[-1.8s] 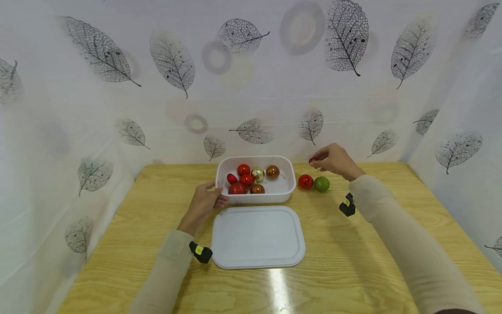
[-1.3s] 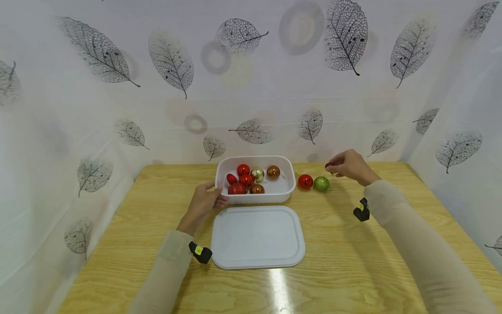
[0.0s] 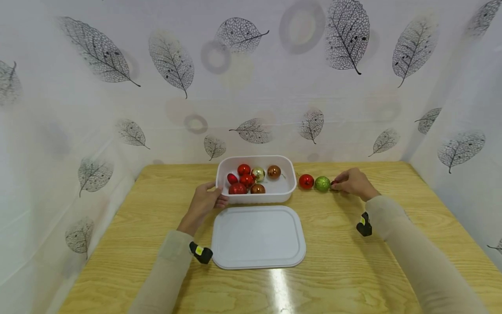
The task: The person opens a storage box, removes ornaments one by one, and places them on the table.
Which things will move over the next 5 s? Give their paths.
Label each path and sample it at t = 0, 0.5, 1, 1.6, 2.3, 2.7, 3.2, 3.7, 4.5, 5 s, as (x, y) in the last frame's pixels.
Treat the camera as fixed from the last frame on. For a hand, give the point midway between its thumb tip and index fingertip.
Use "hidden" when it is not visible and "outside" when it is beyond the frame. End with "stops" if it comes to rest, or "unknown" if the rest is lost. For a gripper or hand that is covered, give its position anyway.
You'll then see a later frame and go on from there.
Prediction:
right hand: (333, 185) (334, 183) (336, 176) (318, 167) (292, 170) (279, 172) (273, 174) (273, 172) (267, 170) (268, 173)

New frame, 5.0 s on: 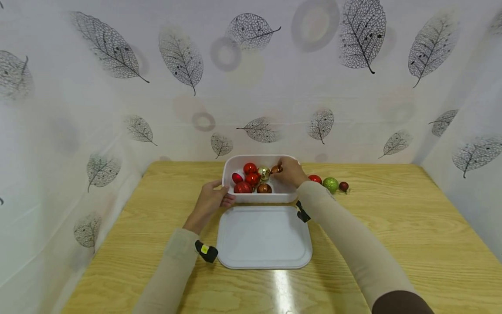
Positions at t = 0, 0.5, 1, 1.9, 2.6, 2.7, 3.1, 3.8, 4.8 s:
shiny copper ornament: (278, 171) (277, 172) (279, 171) (288, 162) (319, 157) (324, 158) (342, 162) (360, 175) (359, 185)
right hand: (275, 173) (274, 176) (275, 173) (284, 163) (315, 158) (320, 158) (340, 162) (357, 174) (357, 184)

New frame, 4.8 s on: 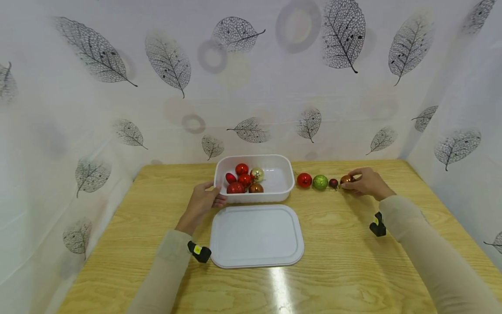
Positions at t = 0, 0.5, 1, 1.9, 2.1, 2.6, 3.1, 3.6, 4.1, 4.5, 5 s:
right hand: (345, 181) (347, 181) (353, 176) (327, 160) (315, 160) (288, 163) (268, 174) (260, 184) (256, 188) stops

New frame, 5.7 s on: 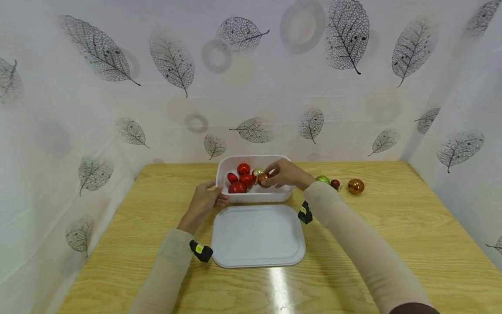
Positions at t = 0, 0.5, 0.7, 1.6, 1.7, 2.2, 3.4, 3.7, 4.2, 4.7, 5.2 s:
shiny copper ornament: (264, 180) (276, 173) (284, 169) (321, 163) (327, 164) (351, 170) (374, 195) stops
right hand: (261, 180) (274, 172) (282, 170) (319, 163) (325, 163) (350, 168) (374, 193) (373, 194) (373, 194) (377, 190) (372, 179)

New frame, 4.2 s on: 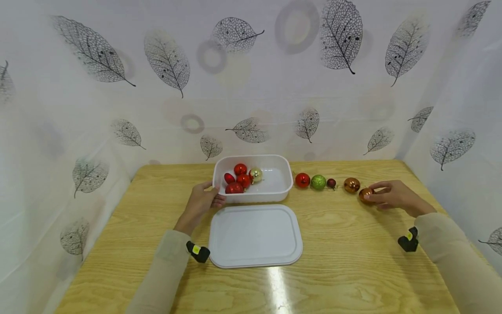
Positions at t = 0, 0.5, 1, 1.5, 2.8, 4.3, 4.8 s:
right hand: (368, 192) (372, 188) (367, 177) (345, 169) (278, 168) (254, 174) (254, 175)

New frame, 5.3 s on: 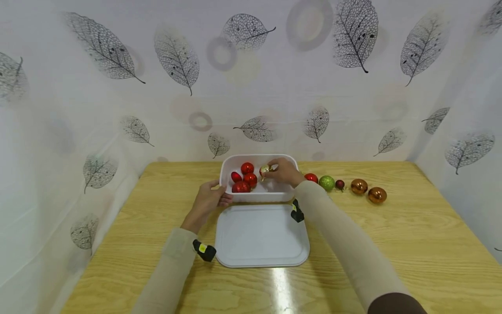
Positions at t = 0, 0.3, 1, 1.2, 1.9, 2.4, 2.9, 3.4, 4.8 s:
shiny pale gold ornament: (265, 171) (268, 165) (284, 154) (293, 154) (321, 166) (325, 184) (322, 196) stops
right hand: (264, 171) (267, 165) (282, 154) (292, 153) (319, 164) (324, 182) (321, 194) (319, 196) (304, 168)

